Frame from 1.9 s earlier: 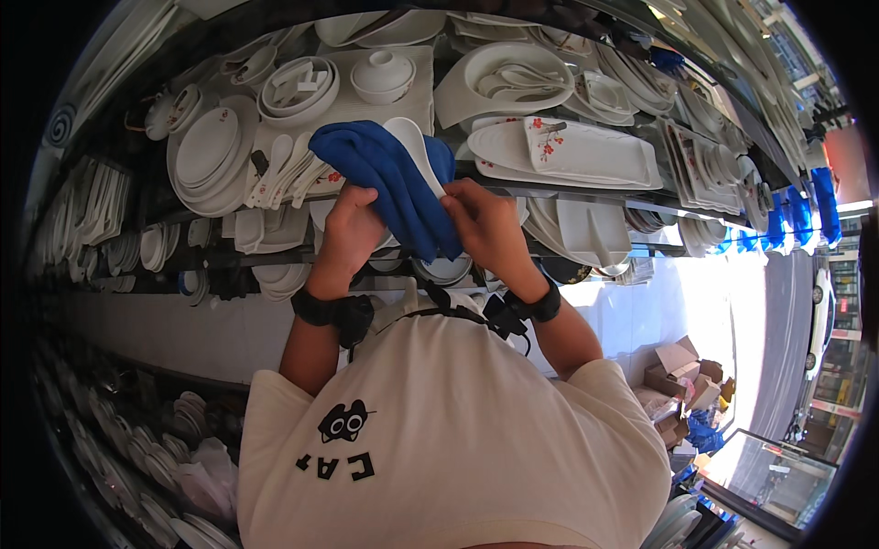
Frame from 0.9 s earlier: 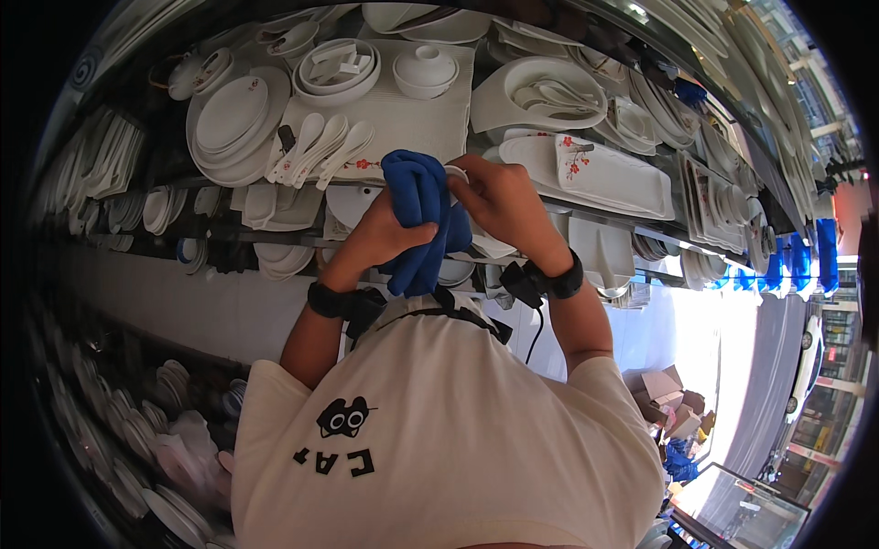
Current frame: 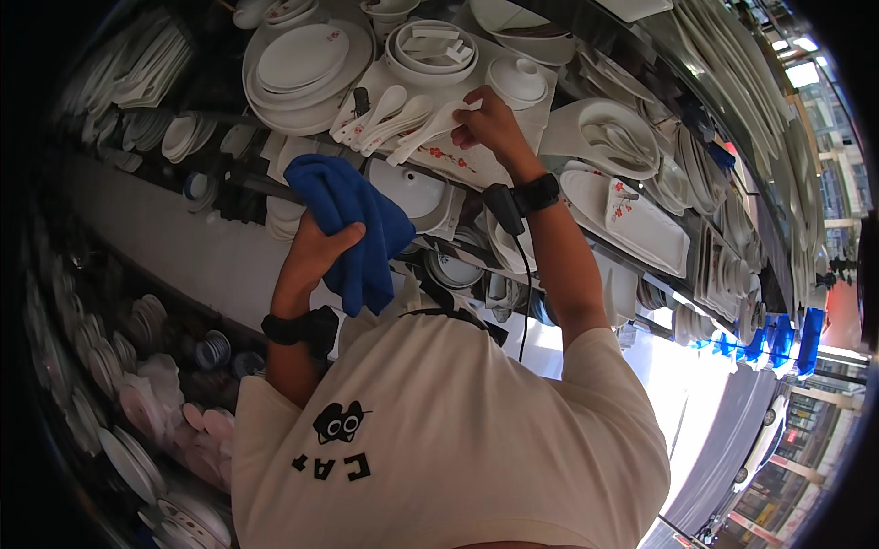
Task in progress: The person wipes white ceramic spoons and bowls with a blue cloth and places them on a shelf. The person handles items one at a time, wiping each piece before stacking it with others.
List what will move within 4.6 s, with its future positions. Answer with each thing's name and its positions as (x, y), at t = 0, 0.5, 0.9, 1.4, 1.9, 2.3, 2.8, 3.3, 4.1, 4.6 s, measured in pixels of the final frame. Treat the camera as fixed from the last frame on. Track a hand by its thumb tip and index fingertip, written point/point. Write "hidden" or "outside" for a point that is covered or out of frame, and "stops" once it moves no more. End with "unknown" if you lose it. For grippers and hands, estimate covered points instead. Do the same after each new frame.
blue cloth: (352, 222) (357, 232) (362, 232) (388, 237) (407, 225) (454, 180) (471, 191) (470, 191) (463, 207) (471, 243)
white ceramic spoon: hidden hidden hidden (624, 145) (632, 148) (515, 184) (519, 173) (530, 186) (544, 196) (527, 231)
left hand: (359, 226)/(354, 197) (362, 237)/(355, 207) (366, 236)/(360, 204) (391, 247)/(384, 213) (399, 232)/(396, 197) (447, 186)/(449, 154) (482, 209)/(477, 177) (491, 209)/(488, 174) (473, 227)/(469, 194) (493, 260)/(489, 227)
right hand: (457, 114)/(466, 103) (444, 118)/(459, 109) (517, 118)/(518, 113) (640, 158)/(642, 155) (647, 165)/(646, 161) (534, 216)/(525, 222) (532, 212)/(544, 192) (527, 206)/(542, 172) (535, 207)/(545, 172) (520, 232)/(520, 208)

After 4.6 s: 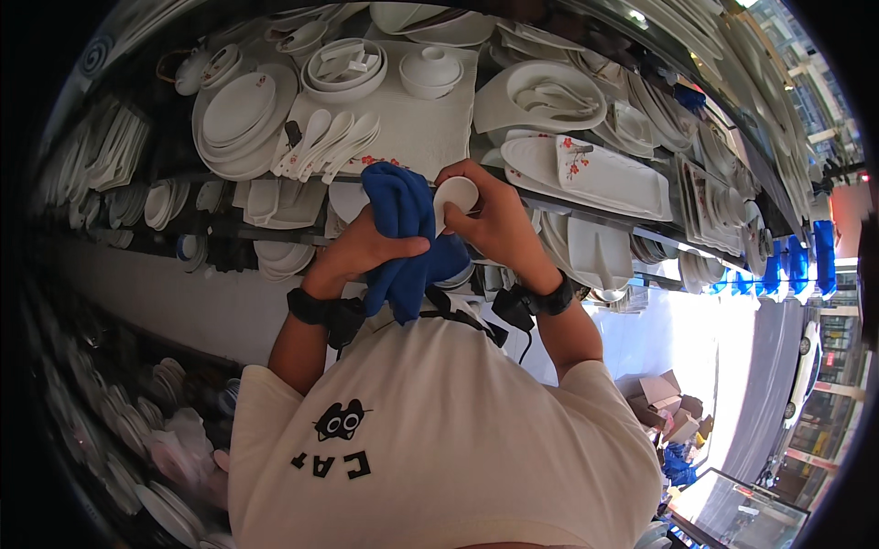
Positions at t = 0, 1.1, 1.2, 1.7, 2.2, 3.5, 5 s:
blue cloth: (405, 233) (330, 237) (318, 239) (289, 264) (292, 257) (377, 228) (383, 170)
white ceramic spoon: (448, 206) (366, 187) (362, 175) (366, 138) (365, 139) (355, 139) (355, 139)
white ceramic spoon with red flowers: hidden hidden hidden hidden hidden (590, 95) (469, 159)
left hand: (427, 244)/(423, 213) (346, 242)/(341, 216) (331, 241)/(326, 216) (298, 265)/(297, 239) (297, 257)/(297, 232) (373, 224)/(368, 201) (367, 151)/(372, 137)
right hand: (448, 210)/(443, 187) (377, 169)/(363, 146) (380, 147)/(367, 127) (379, 114)/(374, 100) (373, 112)/(389, 104) (610, 97)/(607, 97) (508, 183)/(492, 208)

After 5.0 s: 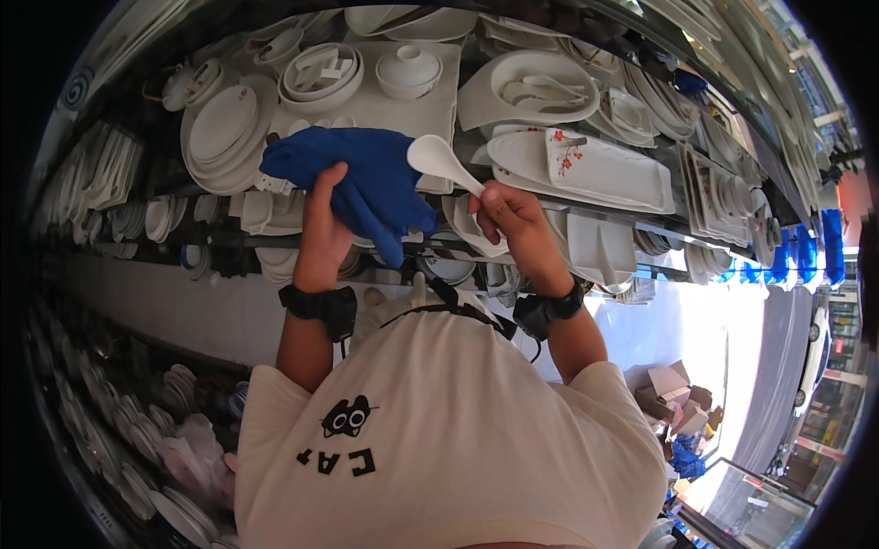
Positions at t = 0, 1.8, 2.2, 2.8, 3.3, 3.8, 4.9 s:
blue cloth: (360, 181) (350, 177) (312, 201) (250, 243) (247, 243) (267, 243) (304, 253)
white ceramic spoon with red flowers: (446, 165) (403, 197) (359, 221) (326, 155) (348, 167) (356, 156) (356, 156)
left hand: (340, 164)/(348, 147) (380, 188)/(362, 164) (333, 203)/(312, 185) (263, 239)/(245, 223) (266, 244)/(255, 227) (286, 250)/(272, 226) (318, 268)/(304, 233)
right hand: (488, 188)/(474, 215) (419, 232)/(422, 245) (395, 255)/(395, 253) (334, 193)/(334, 198) (348, 194)/(346, 201) (355, 204)/(349, 209) (565, 76)/(567, 76)

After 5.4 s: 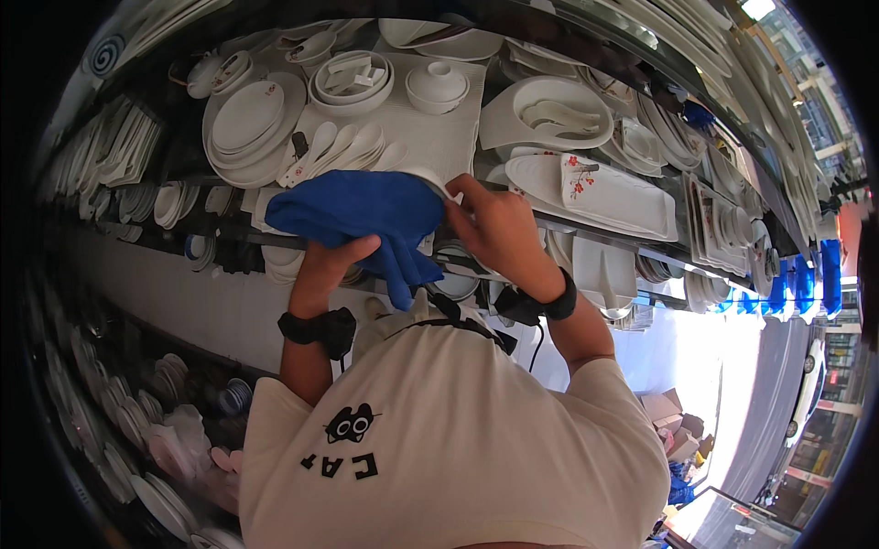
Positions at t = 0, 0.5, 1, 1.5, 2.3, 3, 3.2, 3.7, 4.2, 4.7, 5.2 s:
blue cloth: (367, 217) (404, 230) (399, 226) (402, 194) (407, 224) (410, 230) (412, 258) (357, 282) (356, 287) (360, 288) (368, 287)
white ceramic spoon with red flowers: (434, 184) (455, 219) (467, 211) (451, 204) (440, 231) (443, 206) (447, 173) (380, 160) stops
left hand: (373, 241)/(362, 190) (420, 242)/(416, 195) (419, 242)/(424, 190) (388, 203)/(404, 176) (431, 241)/(427, 213) (428, 258)/(415, 210) (416, 278)/(399, 227) (368, 302)/(357, 259) (367, 312)/(361, 269) (370, 311)/(364, 269) (382, 311)/(376, 267)
right hand: (453, 207)/(460, 193) (456, 238)/(462, 227) (478, 231)/(475, 222) (460, 226)/(456, 232) (448, 232)/(449, 218) (448, 209)/(459, 207) (463, 163)/(473, 162) (409, 148)/(415, 140) (408, 150)/(417, 137) (593, 125)/(593, 122) (592, 121)/(592, 119)

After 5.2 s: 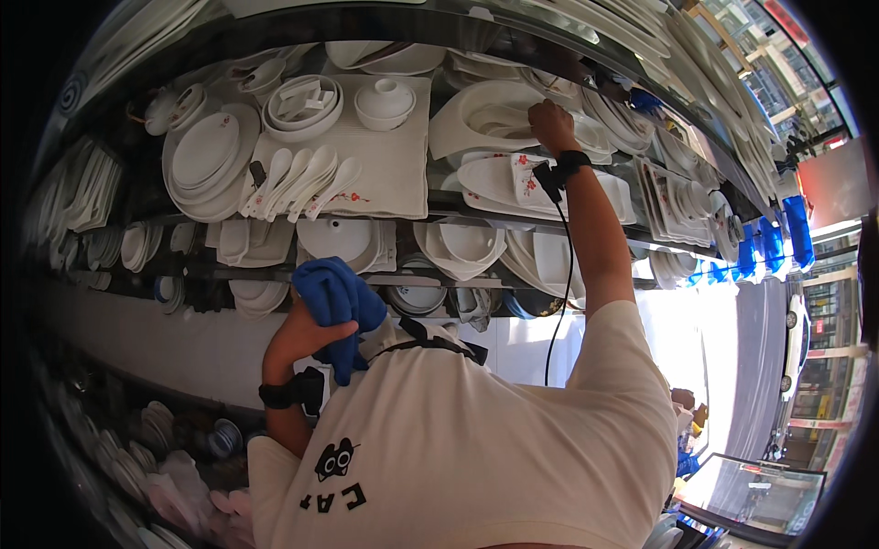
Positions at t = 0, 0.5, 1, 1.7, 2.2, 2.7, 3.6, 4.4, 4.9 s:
blue cloth: (338, 306) (331, 250) (347, 238) (278, 246) (247, 240) (247, 252) (288, 302) (295, 323) (296, 318)
white ceramic spoon: (527, 110) (427, 161) (423, 265) (339, 236) (252, 211) (250, 238) (345, 189) (335, 184) (337, 183)
left hand: (355, 327)/(344, 285) (334, 265)/(334, 239) (365, 253)/(354, 215) (298, 263)/(285, 223) (227, 245)/(252, 221) (269, 284)/(270, 252) (310, 324)/(295, 295) (319, 344)/(303, 318) (321, 340)/(307, 313)
right hand: (538, 118)/(539, 117) (469, 198)/(473, 194) (431, 277)/(433, 262) (382, 267)/(378, 254) (297, 260)/(303, 251) (292, 288)/(285, 272) (376, 155)/(378, 145) (355, 158)/(369, 145) (529, 101)/(530, 98)

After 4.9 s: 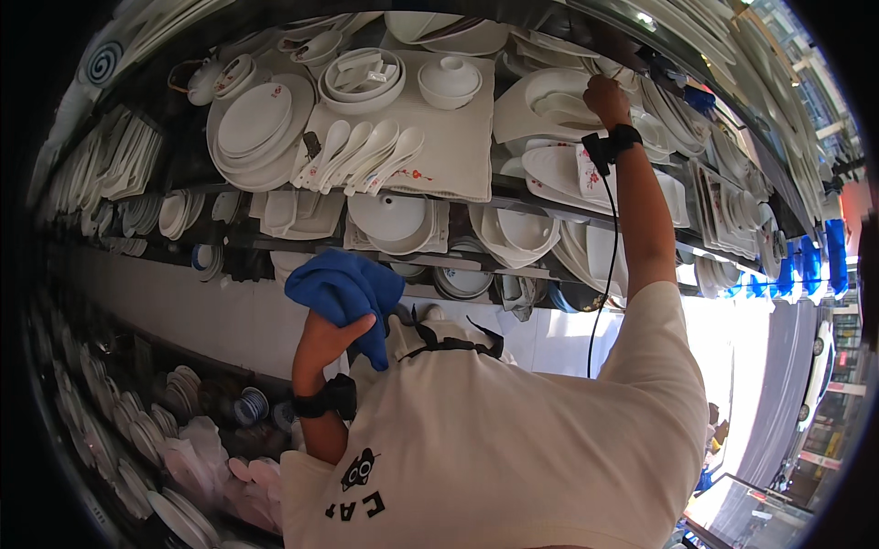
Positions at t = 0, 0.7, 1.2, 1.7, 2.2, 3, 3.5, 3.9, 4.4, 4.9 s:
blue cloth: (346, 295) (340, 288) (325, 250) (347, 267) (332, 238) (377, 261) (381, 263) (354, 282) stops
white ceramic spoon: hidden (565, 113) (379, 247) (388, 273) (373, 231) (409, 242) (420, 243) (446, 146) (399, 154) (399, 157)
left hand: (371, 319)/(358, 291) (352, 315)/(346, 283) (347, 274)/(335, 239) (365, 269)/(348, 246) (361, 244)/(345, 221) (404, 281)/(391, 234) (409, 290)/(392, 241) (375, 305)/(356, 259) (371, 311)/(351, 269) (368, 306)/(355, 270)
right hand: (591, 92)/(593, 89) (585, 108)/(589, 113) (415, 274)/(414, 266) (420, 295)/(418, 287) (414, 277)/(398, 265) (407, 243)/(408, 234) (423, 241)/(424, 236) (470, 130)/(462, 117) (418, 131)/(418, 111) (514, 94)/(517, 84)

